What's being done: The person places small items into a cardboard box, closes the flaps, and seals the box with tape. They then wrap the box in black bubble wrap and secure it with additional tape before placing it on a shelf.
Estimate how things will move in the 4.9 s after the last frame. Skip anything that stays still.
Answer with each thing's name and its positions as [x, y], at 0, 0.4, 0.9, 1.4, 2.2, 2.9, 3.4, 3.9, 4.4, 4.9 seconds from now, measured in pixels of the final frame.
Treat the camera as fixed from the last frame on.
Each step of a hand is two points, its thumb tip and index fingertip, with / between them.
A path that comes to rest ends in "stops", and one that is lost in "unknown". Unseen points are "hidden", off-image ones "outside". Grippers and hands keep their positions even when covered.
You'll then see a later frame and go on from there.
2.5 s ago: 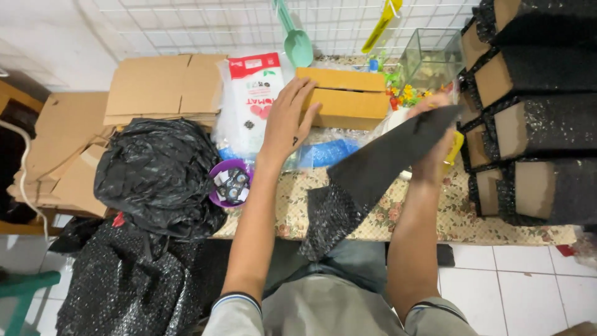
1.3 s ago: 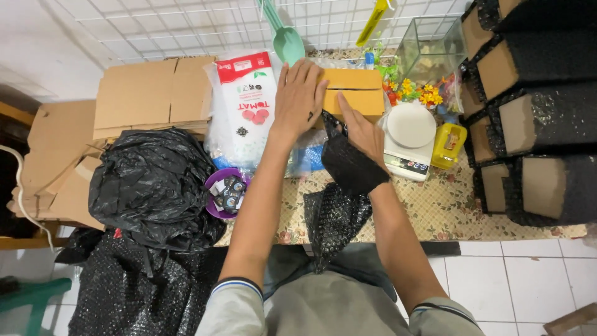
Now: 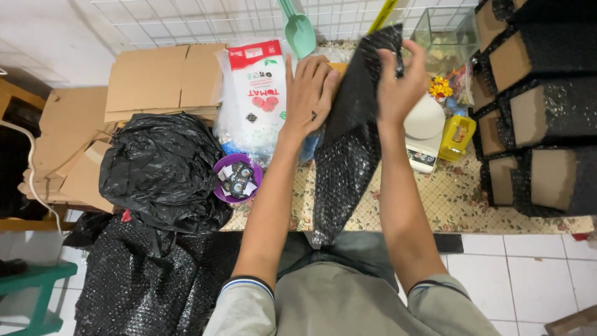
yellow-brown cardboard box: [338, 75] [361, 78] [387, 81] [415, 81] [407, 68] [365, 90] [351, 94] [348, 95] [352, 96] [357, 95]
black bubble wrap sheet: [353, 135] [355, 118] [348, 117] [332, 88] [347, 126] [349, 134] [349, 134] [349, 134] [349, 134] [356, 137]
left hand: [333, 72]/[332, 81] [331, 71]/[331, 64] [321, 70]/[321, 60] [287, 19]/[279, 39] [370, 134]/[370, 108] [283, 69]/[288, 59] [337, 114]/[305, 79] [340, 114]/[311, 81] [357, 112]/[354, 91] [357, 108]/[351, 89]
right hand: [382, 48]/[399, 44] [411, 52]/[416, 45] [383, 73]/[386, 60] [447, 71]/[462, 53] [467, 75]/[470, 65] [415, 66]/[403, 61] [392, 68]/[380, 77] [356, 98]/[361, 69] [357, 104]/[359, 72] [341, 187]/[338, 178]

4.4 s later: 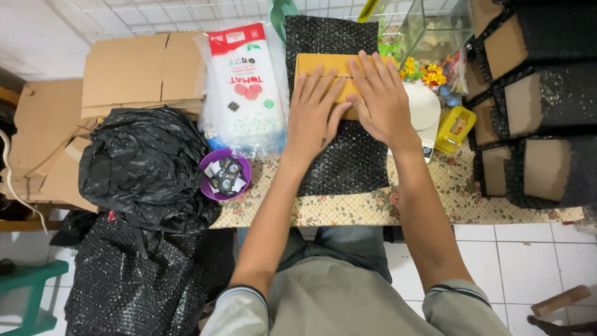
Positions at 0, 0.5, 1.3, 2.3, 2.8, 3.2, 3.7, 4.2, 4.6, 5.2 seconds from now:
black bubble wrap sheet: [343, 131] [347, 129] [348, 83] [345, 80] [350, 79] [355, 79] [358, 80] [351, 77] stops
left hand: [348, 103]/[345, 81] [349, 98]/[342, 79] [321, 76]/[320, 79] [311, 70]/[298, 65] [370, 64]/[370, 42] [332, 71]/[354, 56] [340, 63]/[352, 57] [335, 68]/[345, 56] [331, 67]/[344, 52] [323, 63]/[330, 15]
right hand: [349, 95]/[350, 60] [333, 180]/[330, 171] [367, 71]/[379, 51] [376, 59]/[383, 60] [381, 56]/[386, 60] [389, 52]/[393, 51] [391, 78]/[399, 58] [357, 36]/[360, 21] [343, 38]/[344, 29] [347, 48]/[345, 41]

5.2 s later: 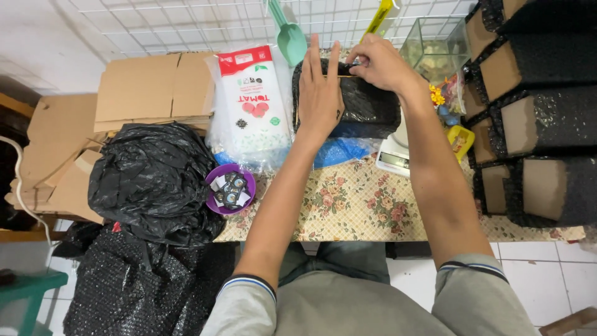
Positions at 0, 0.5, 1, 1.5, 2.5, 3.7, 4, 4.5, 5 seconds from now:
yellow-brown cardboard box: [349, 103] [350, 102] [347, 105] [346, 106] [349, 110] [348, 107] [350, 105] [369, 96] [364, 99]
black bubble wrap sheet: [352, 101] [352, 99] [349, 105] [346, 106] [349, 110] [348, 107] [350, 105] [369, 96] [364, 99]
left hand: [327, 85]/[335, 42] [328, 88]/[337, 44] [334, 82]/[339, 82] [347, 91]/[331, 80] [303, 84]/[315, 74] [330, 135]/[338, 94] [335, 132]/[338, 91] [344, 116]/[335, 84] [339, 127]/[323, 117]
right hand: [351, 71]/[348, 64] [360, 71]/[357, 35] [374, 88]/[365, 83] [355, 119]/[359, 94] [354, 134]/[365, 108] [365, 145]/[371, 100] [370, 141]/[383, 95] [400, 122]/[441, 43] [382, 36]/[391, 30]

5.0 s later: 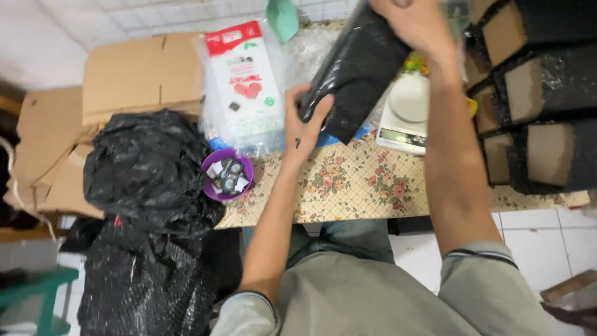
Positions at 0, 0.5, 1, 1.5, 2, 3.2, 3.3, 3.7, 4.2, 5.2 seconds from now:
yellow-brown cardboard box: [356, 71] [343, 64] [348, 67] stops
black bubble wrap sheet: [356, 71] [343, 64] [348, 64] [347, 65] [349, 60] stops
left hand: [329, 99]/[313, 90] [321, 97]/[310, 97] [345, 101]/[319, 103] [352, 103]/[349, 79] [359, 104]/[362, 84] [475, 112]/[482, 100] [478, 116]/[479, 103] [477, 114]/[483, 107] [479, 112]/[488, 105] [468, 110]/[472, 108]
right hand: outside [350, 19]/[351, 3] [351, 20]/[349, 26] [366, 11]/[380, 1] [406, 75]/[409, 76] [455, 123]/[456, 128] [458, 125]/[456, 127] [461, 126]/[464, 126] [461, 128]/[473, 133] [454, 133]/[473, 129]

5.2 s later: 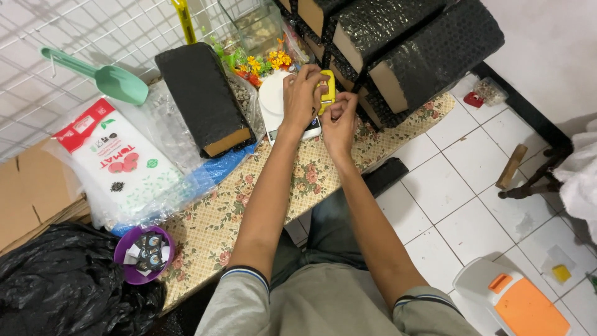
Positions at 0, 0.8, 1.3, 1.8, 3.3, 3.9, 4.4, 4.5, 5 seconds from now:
piece of clear tape: [327, 108] [273, 122] [206, 147] [183, 156] hidden hidden hidden hidden hidden
left hand: [325, 85]/[328, 81] [264, 125]/[255, 104] [199, 149]/[161, 135] [181, 156]/[176, 146] [143, 139]/[134, 129] [172, 105]/[158, 106] [165, 119]/[146, 97] [167, 123]/[147, 98] [166, 139]/[124, 107]
right hand: [329, 108]/[339, 98] [283, 118]/[289, 99] [215, 144]/[209, 120] [189, 154]/[179, 129] [152, 116]/[154, 123] [189, 83]/[219, 73] [207, 87]/[220, 65] [203, 90]/[215, 65] [202, 105]/[177, 86]

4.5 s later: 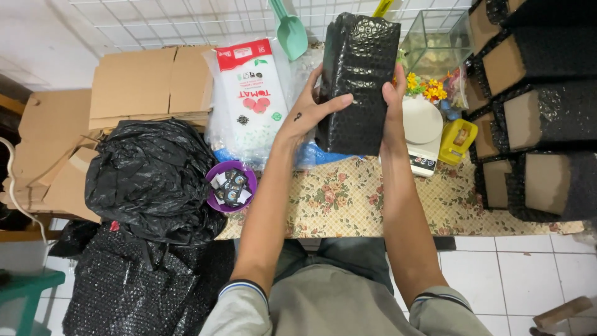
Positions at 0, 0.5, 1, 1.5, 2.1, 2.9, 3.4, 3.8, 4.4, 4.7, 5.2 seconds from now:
yellow-brown cardboard box: [358, 84] [363, 85] [321, 86] [327, 105] [336, 107] stops
black bubble wrap sheet: [358, 84] [361, 88] [322, 86] [327, 105] [335, 107] stops
piece of clear tape: hidden hidden hidden hidden hidden [343, 99] [333, 96] [332, 96] [329, 97] hidden hidden
left hand: [350, 97]/[329, 63] [356, 114]/[333, 66] [328, 117]/[337, 79] [360, 139]/[351, 90] [330, 105]/[331, 91] [338, 108]/[337, 104] [327, 102]/[329, 90] [324, 104]/[328, 106] [329, 100]/[324, 102] [328, 100]/[324, 103] [325, 101]/[327, 99]
right hand: [387, 84]/[397, 65] [388, 99]/[368, 69] [386, 77]/[415, 46] [358, 92]/[365, 58] [359, 100]/[389, 62] [352, 99]/[354, 69] [339, 95]/[339, 97] [340, 92]/[336, 99] [336, 95]/[329, 99] [338, 96]/[330, 83] [343, 88]/[342, 91]

